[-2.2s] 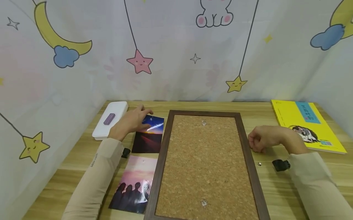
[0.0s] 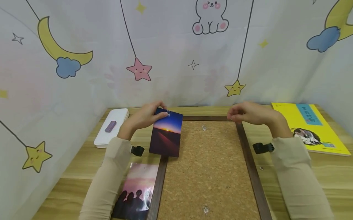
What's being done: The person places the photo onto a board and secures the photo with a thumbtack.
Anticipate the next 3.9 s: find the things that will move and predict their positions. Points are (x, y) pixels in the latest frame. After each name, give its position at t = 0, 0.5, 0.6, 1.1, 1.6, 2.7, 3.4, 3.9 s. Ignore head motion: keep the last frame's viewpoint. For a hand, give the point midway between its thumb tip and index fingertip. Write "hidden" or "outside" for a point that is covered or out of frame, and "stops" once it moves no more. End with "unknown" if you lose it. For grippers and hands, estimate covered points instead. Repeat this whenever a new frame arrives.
blue sunset photo: (166, 133) (180, 130) (182, 130) (193, 131) (196, 133) (199, 140) (205, 139) (205, 138)
left hand: (165, 113) (177, 111) (178, 110) (187, 112) (189, 115) (192, 125) stops
right hand: (225, 119) (216, 115) (214, 115) (209, 114) (205, 114) (200, 121) (198, 123) (197, 124)

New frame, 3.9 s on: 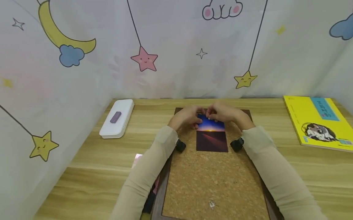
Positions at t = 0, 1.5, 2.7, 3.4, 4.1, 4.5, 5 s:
left hand: (200, 119) (202, 119) (200, 117) (204, 113) (204, 111) stops
right hand: (204, 118) (207, 118) (209, 122) (211, 116) (210, 114) (206, 114) (209, 121)

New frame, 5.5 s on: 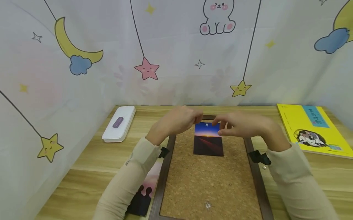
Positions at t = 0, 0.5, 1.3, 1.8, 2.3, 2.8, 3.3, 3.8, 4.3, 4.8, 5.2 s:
pink photo with silhouettes: (148, 188) (148, 188) (148, 188) (148, 188) (148, 188) (148, 188) (136, 183) (131, 187) stops
left hand: (194, 120) (183, 128) (162, 147) (158, 162) (151, 169) (153, 169) stops
right hand: (210, 130) (220, 137) (239, 150) (249, 159) (257, 165) (256, 165) (258, 165) stops

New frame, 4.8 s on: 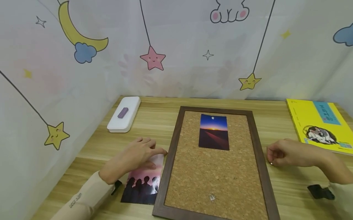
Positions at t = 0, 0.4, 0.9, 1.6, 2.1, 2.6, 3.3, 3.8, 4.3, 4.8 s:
pink photo with silhouettes: (143, 177) (144, 178) (143, 178) (138, 181) (138, 180) (145, 177) (159, 167) (174, 165) (188, 166) (212, 175)
left hand: (159, 160) (158, 159) (158, 160) (148, 156) (146, 154) (152, 151) (168, 142) (177, 140) (188, 142) (204, 147)
right hand: (265, 160) (266, 161) (267, 160) (265, 155) (263, 153) (263, 150) (255, 143) (245, 135) (233, 131) (224, 133)

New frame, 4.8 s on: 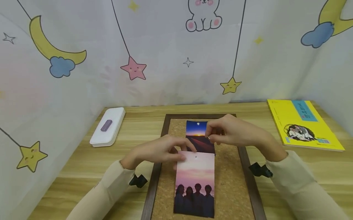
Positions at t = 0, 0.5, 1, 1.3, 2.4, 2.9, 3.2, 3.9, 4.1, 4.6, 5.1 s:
pink photo with silhouettes: (195, 183) (201, 187) (201, 189) stops
left hand: (188, 155) (191, 158) (187, 161) (184, 162) stops
right hand: (206, 139) (201, 146) (196, 158) (194, 160) (196, 160) (195, 160) (194, 162) (191, 166) (193, 166) (196, 165) (192, 162)

